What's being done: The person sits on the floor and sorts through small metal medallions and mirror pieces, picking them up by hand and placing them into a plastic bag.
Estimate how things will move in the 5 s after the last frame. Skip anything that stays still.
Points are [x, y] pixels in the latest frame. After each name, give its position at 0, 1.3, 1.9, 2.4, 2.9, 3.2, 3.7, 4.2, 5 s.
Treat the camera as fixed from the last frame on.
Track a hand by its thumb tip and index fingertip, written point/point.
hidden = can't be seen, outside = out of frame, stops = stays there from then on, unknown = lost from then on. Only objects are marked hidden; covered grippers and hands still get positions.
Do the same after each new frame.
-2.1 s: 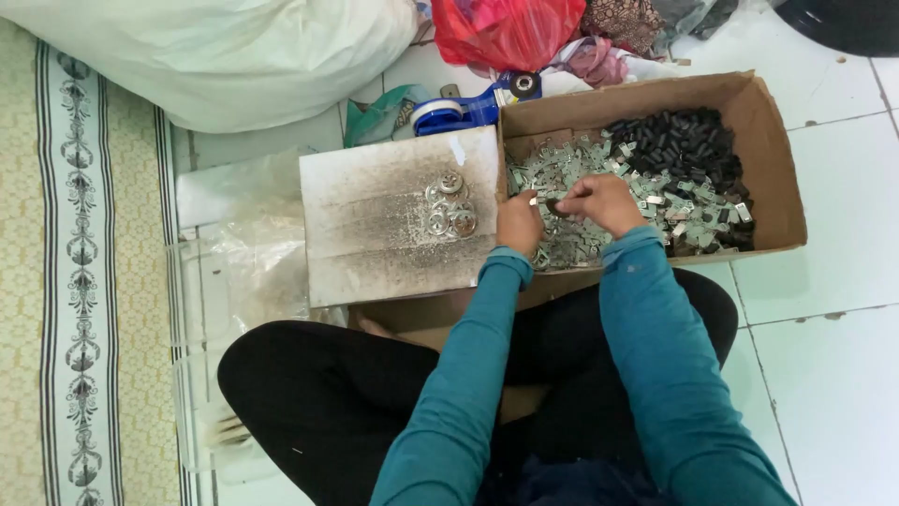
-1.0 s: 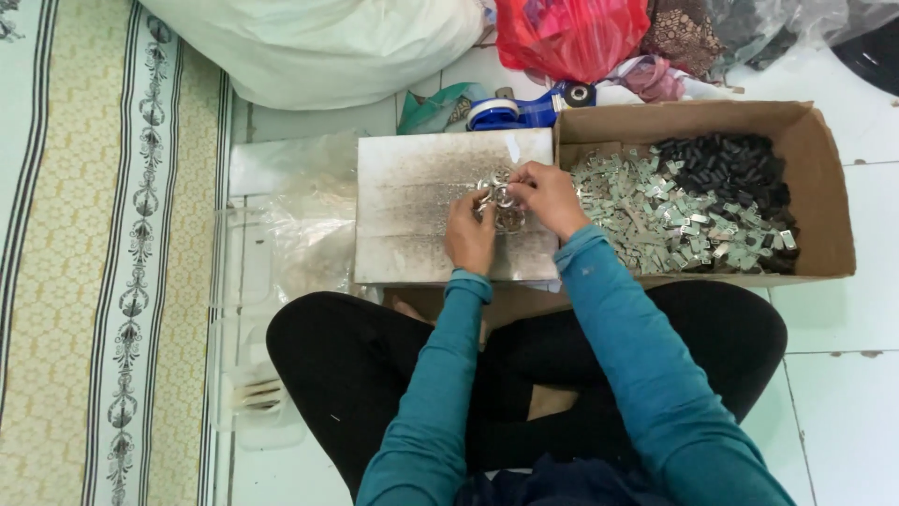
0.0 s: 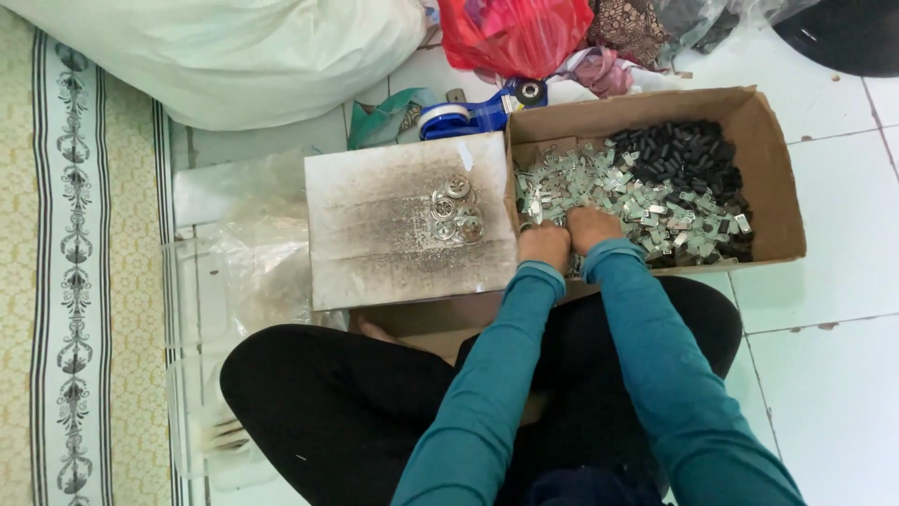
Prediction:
small clear plastic bag: hidden hidden hidden hidden hidden [279, 277] [232, 272] [357, 340] [408, 273]
left hand: [553, 246]/[552, 244] [421, 234]/[421, 218] [257, 268]/[254, 254] [260, 307]/[237, 293] [248, 298]/[251, 288] [269, 296]/[265, 297] [215, 264]/[221, 259] [289, 315]/[291, 320] [328, 243]/[332, 223]
right hand: [572, 231]/[572, 229] [469, 196]/[466, 186] [295, 284]/[289, 276] [306, 299]/[309, 293] [307, 302]/[303, 297] [307, 305]/[302, 302] [278, 290]/[269, 271] [401, 219]/[354, 249] [493, 247]/[495, 204]

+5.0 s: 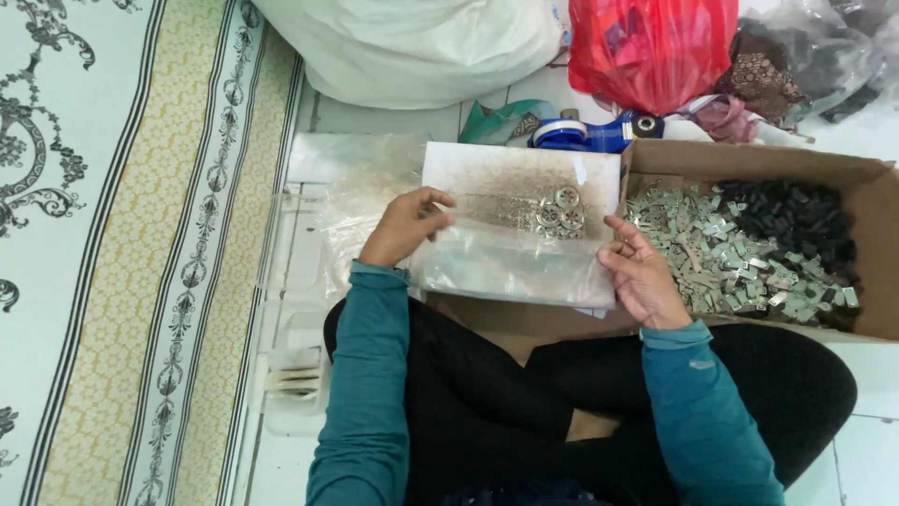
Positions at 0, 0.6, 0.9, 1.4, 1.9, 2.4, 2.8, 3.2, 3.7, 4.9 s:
small clear plastic bag: [513, 264] [484, 237] [483, 223] [466, 208] [463, 207] [504, 243] [492, 250] [493, 249] [500, 220] [501, 212]
round metal medallion: hidden hidden hidden hidden hidden [545, 242] [578, 244] [534, 222] hidden hidden
left hand: [448, 219]/[454, 202] [562, 281]/[562, 229] [529, 253]/[530, 213] [513, 238]/[529, 235] [519, 239]/[529, 223] [503, 215]/[516, 188] [511, 218]/[535, 191] [512, 223]/[530, 198] [474, 204]/[498, 159] [470, 198]/[480, 142]
right hand: [601, 258]/[609, 218] [545, 258]/[562, 221] [548, 246]/[566, 205] [567, 223]/[579, 205] [557, 230]/[561, 219] [563, 220]/[555, 206] [569, 252]/[582, 235] [548, 212]/[547, 195] [551, 224]/[553, 202] [552, 242]/[560, 227]

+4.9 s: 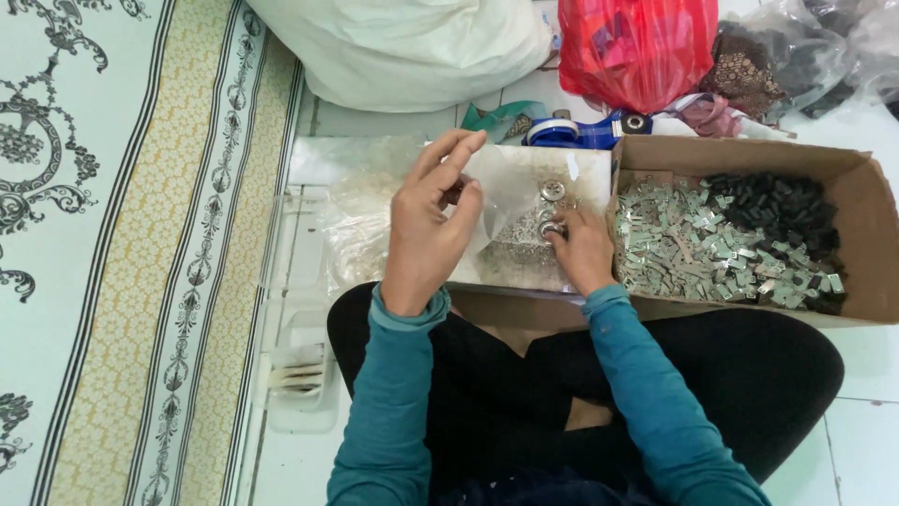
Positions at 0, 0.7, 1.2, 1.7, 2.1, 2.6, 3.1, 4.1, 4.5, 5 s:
small clear plastic bag: [499, 197] [547, 196] [525, 193] [556, 204] [518, 191] [560, 198] [533, 192] [557, 198] [557, 210] [536, 195]
round metal medallion: [553, 229] [554, 193] hidden hidden hidden hidden hidden hidden hidden hidden
round metal medallion: hidden [563, 232] [551, 219] [586, 171] hidden hidden hidden hidden hidden hidden
round metal medallion: hidden hidden hidden [574, 232] [571, 229] [556, 191] hidden hidden hidden hidden
round metal medallion: hidden hidden hidden hidden hidden hidden hidden [571, 226] [573, 180] hidden
left hand: [469, 184]/[477, 131] [522, 189]/[534, 146] [493, 190]/[504, 140] [544, 204]/[553, 165] [483, 183]/[483, 125] [538, 203]/[545, 158] [509, 186]/[514, 136] [529, 199]/[534, 156] [537, 201]/[542, 159] [503, 192]/[507, 132]
right hand: [548, 236]/[555, 221] [593, 162]/[591, 150] [545, 226]/[555, 205] [599, 171]/[607, 156] [568, 239]/[578, 218] [630, 184]/[629, 174] [586, 200]/[589, 186] [561, 234]/[578, 218] [586, 172]/[607, 154] [561, 206]/[573, 188]

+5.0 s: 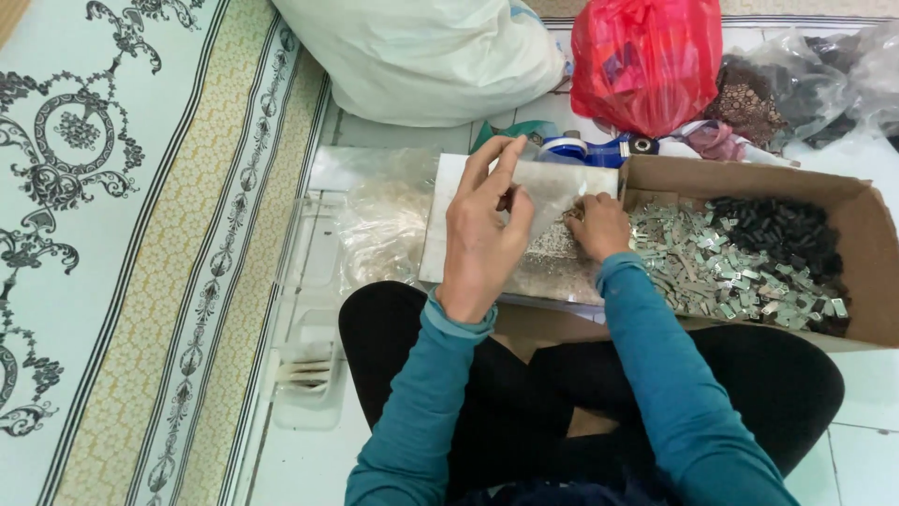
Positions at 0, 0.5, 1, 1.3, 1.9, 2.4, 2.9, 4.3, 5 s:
small clear plastic bag: [545, 194] [566, 208] [539, 196] [540, 189] [566, 201] [549, 185] [573, 184] [531, 197] [544, 230]
round metal medallion: [575, 214] [617, 170] hidden hidden hidden hidden hidden hidden hidden
round metal medallion: hidden hidden hidden [568, 210] [606, 173] hidden hidden hidden hidden
left hand: [515, 191]/[521, 135] [551, 207]/[555, 170] [510, 199]/[513, 152] [513, 194]/[514, 143] [550, 200]/[551, 160] [521, 179]/[520, 132] [557, 172]/[559, 131] [475, 174]/[481, 148] [482, 209]/[492, 190]
right hand: [569, 219]/[581, 203] [620, 168]/[628, 154] [571, 192]/[564, 169] [566, 219]/[554, 205] [604, 164]/[608, 147] [559, 233]/[566, 213] [568, 233]/[576, 223] [544, 206]/[538, 204] [545, 247]/[543, 252]

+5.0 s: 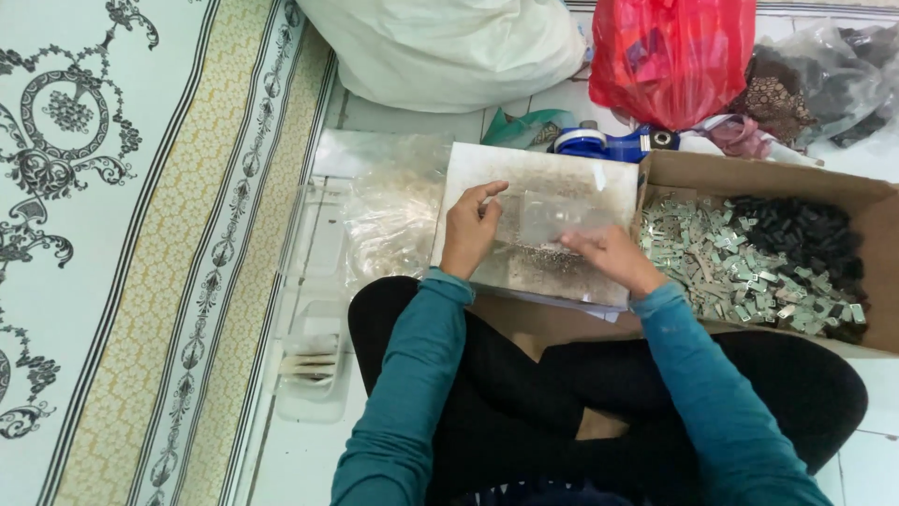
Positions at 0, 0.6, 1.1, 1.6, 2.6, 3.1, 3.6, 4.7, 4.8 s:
small clear plastic bag: [559, 225] [550, 262] [563, 256] [566, 230] [572, 229] [562, 232] stops
left hand: [495, 201]/[505, 181] [559, 249]/[567, 233] [533, 268]/[559, 257] [549, 249]/[549, 250] [558, 244]/[542, 213] [543, 254]/[549, 234] [558, 284]/[571, 257] [551, 252]/[553, 247] [549, 243]/[550, 240]
right hand: [560, 243]/[557, 247] [561, 288]/[552, 271] [582, 278]/[571, 265] [598, 254]/[609, 221] [602, 255]/[595, 225] [594, 263]/[586, 244] [591, 261]/[585, 243] [590, 255]/[586, 251] [590, 249]/[589, 245]

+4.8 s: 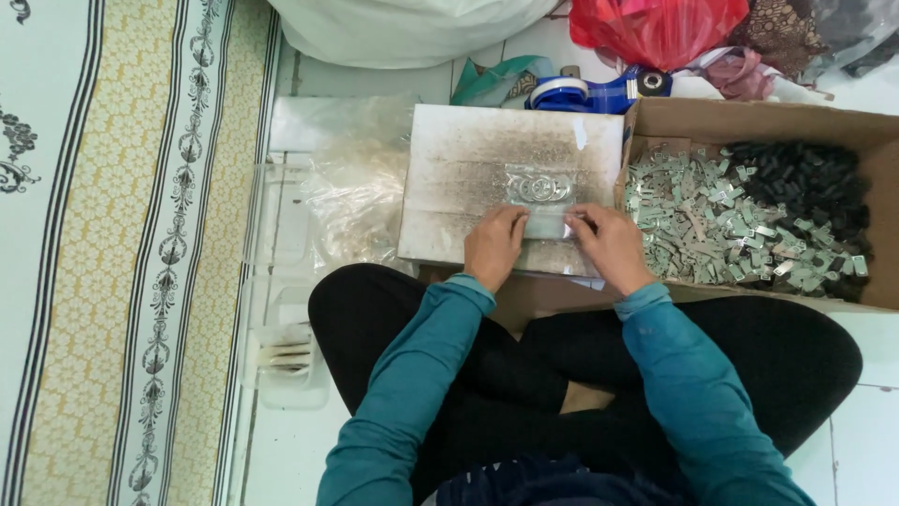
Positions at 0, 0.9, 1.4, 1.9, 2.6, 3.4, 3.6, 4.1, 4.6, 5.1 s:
left hand: [524, 216]/[525, 212] [540, 237]/[539, 224] [535, 225]/[534, 222] [515, 222]/[521, 215] [519, 218]/[524, 211] [541, 226]/[548, 214] [544, 228]/[552, 215] [540, 235]/[554, 216] stops
right hand: [570, 219]/[569, 214] [551, 229]/[556, 218] [555, 225]/[554, 221] [562, 218]/[559, 213] [566, 216]/[562, 212] [562, 207]/[566, 203] [562, 207]/[566, 203] [626, 127]/[628, 123] [624, 93]/[614, 86] [616, 94]/[618, 88]

